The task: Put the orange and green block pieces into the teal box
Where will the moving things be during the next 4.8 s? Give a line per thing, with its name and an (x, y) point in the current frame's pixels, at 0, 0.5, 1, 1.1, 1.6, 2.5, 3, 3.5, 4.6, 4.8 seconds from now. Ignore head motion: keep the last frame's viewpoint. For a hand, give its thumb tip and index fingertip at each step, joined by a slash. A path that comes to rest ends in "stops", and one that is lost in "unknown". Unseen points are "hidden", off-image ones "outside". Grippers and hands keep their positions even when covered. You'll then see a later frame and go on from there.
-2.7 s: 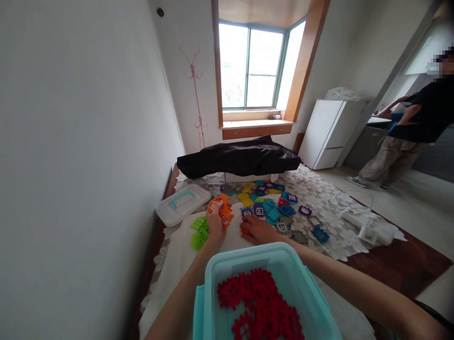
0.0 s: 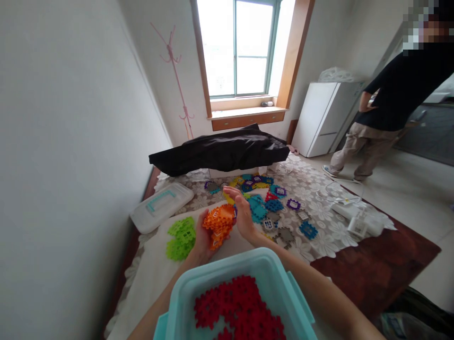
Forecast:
bunch of orange block pieces: hidden (219, 224) (219, 223) (219, 224) (221, 222) (223, 220) (219, 226) (217, 214) (239, 305) (239, 305)
right hand: (237, 196)/(224, 191) (272, 190)/(267, 186) (268, 189)/(267, 183) (267, 191)/(266, 184) (271, 194)/(263, 185) (272, 195)/(271, 187) (221, 220)/(218, 218) (223, 225)/(216, 207) (266, 232)/(255, 240) (236, 222)/(231, 216)

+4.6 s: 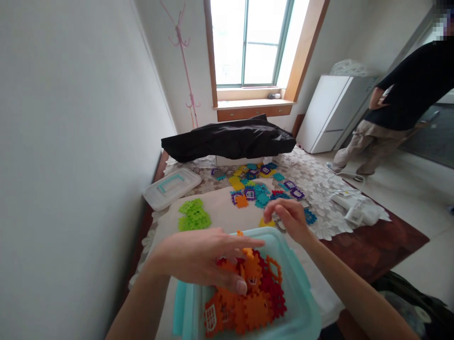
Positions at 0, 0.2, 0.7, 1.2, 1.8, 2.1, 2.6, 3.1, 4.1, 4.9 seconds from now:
orange square block piece: (241, 201) (242, 201) (252, 201) hidden hidden hidden hidden hidden hidden hidden
small orange block piece: hidden hidden hidden hidden hidden (259, 168) (272, 161) (240, 205) hidden hidden
left hand: (248, 297)/(267, 246) (244, 278)/(259, 253) (237, 200)/(239, 203) (240, 203)/(232, 212) (242, 205)/(234, 214) (242, 205)/(234, 214) (242, 205)/(236, 214) (247, 213)/(246, 210) (242, 206)/(241, 195) (233, 218)/(242, 216)
right hand: (273, 208)/(262, 215) (242, 204)/(238, 198) (254, 213)/(249, 202) (261, 167)/(260, 165) (267, 172)/(270, 169) (257, 170)/(264, 167) (271, 162)/(269, 160) (239, 206)/(244, 207) (287, 246)/(254, 233) (284, 199)/(277, 191)

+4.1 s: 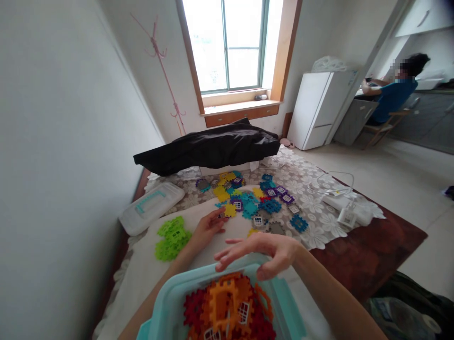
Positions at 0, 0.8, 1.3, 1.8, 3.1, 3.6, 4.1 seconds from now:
bunch of green block pieces: (172, 238) (172, 238) (172, 238) (181, 237) (188, 235) stops
red block piece: (265, 199) (263, 201) (263, 203) (247, 223) hidden hidden hidden
green block piece: hidden hidden hidden hidden (232, 187) (219, 191) (218, 192)
left hand: (225, 222)/(226, 209) (216, 237)/(226, 233) (200, 220)/(208, 218) (195, 245)/(181, 222) (191, 243)/(189, 226) (189, 244)/(187, 225) (188, 244)/(183, 224)
right hand: (259, 284)/(224, 267) (272, 208)/(265, 199) (263, 205)/(262, 201) (248, 223)/(248, 215) (236, 180)/(231, 182) (219, 195)/(221, 187) (218, 194)/(221, 190)

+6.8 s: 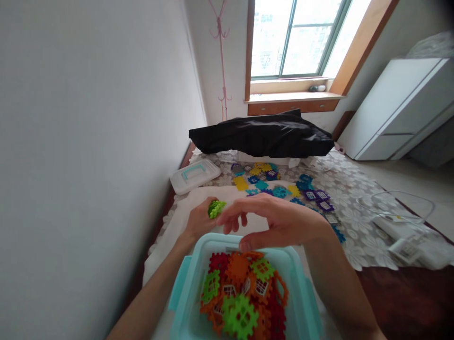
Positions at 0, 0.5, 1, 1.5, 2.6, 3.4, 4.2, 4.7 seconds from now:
bunch of green block pieces: (216, 209) (215, 203) (186, 206) (249, 286) stops
yellow square block piece: (280, 230) (280, 230) (280, 230) (280, 230) (271, 224) (267, 198) (254, 203) (254, 203)
yellow square block piece: (261, 205) (261, 205) (261, 205) (261, 205) (261, 205) (266, 197) (264, 198) (261, 211)
left hand: (220, 214)/(219, 204) (218, 211)/(215, 200) (193, 214)/(202, 201) (244, 301)/(259, 261) (252, 212)/(250, 215) (259, 247)/(266, 226) (248, 216)/(249, 215) (251, 224)/(247, 221)
right hand: (244, 258)/(219, 234) (292, 211)/(290, 215) (254, 242)/(254, 243) (254, 238)/(257, 244) (270, 231)/(266, 217) (263, 201)/(267, 199) (263, 202)/(264, 196) (268, 202)/(263, 200)

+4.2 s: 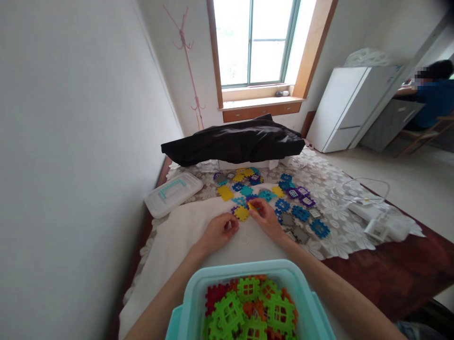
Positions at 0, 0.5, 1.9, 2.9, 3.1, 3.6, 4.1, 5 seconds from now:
yellow square block piece: (251, 206) (250, 220) (250, 220) (235, 233) stops
yellow square block piece: (277, 192) (277, 192) (260, 196) hidden hidden hidden hidden (254, 213)
left hand: (237, 228)/(238, 227) (241, 237)/(238, 235) (228, 210)/(224, 211) (229, 211)/(227, 212) (231, 213)/(228, 213) (233, 214)/(230, 218) (230, 212)/(227, 213) (230, 212)/(226, 215)
right hand: (250, 211)/(250, 204) (255, 209)/(250, 208) (258, 209)/(252, 204) (241, 236)/(231, 229) (240, 237)/(231, 230) (239, 236)/(232, 233) (239, 236)/(234, 237) (259, 211)/(263, 196)

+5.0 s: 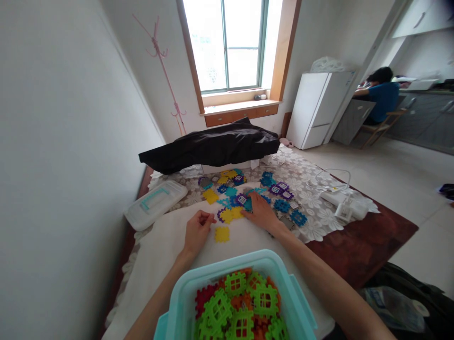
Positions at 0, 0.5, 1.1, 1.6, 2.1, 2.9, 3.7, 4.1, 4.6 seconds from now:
yellow square block piece: (211, 195) (211, 195) (211, 195) (211, 195) (208, 196) (225, 207) (234, 210) stops
left hand: (215, 215)/(212, 219) (214, 215)/(211, 219) (214, 214)/(212, 217) (212, 214)/(211, 219) (204, 213)/(206, 221) (207, 213)/(207, 222) (213, 217)/(216, 214) stops
right hand: (243, 210)/(246, 196) (262, 198)/(257, 192) (263, 194)/(254, 187) (240, 210)/(241, 210) (205, 195)/(198, 184) (221, 212)/(217, 201) (230, 262)/(231, 265) outside/(223, 311) (240, 325)/(231, 326)

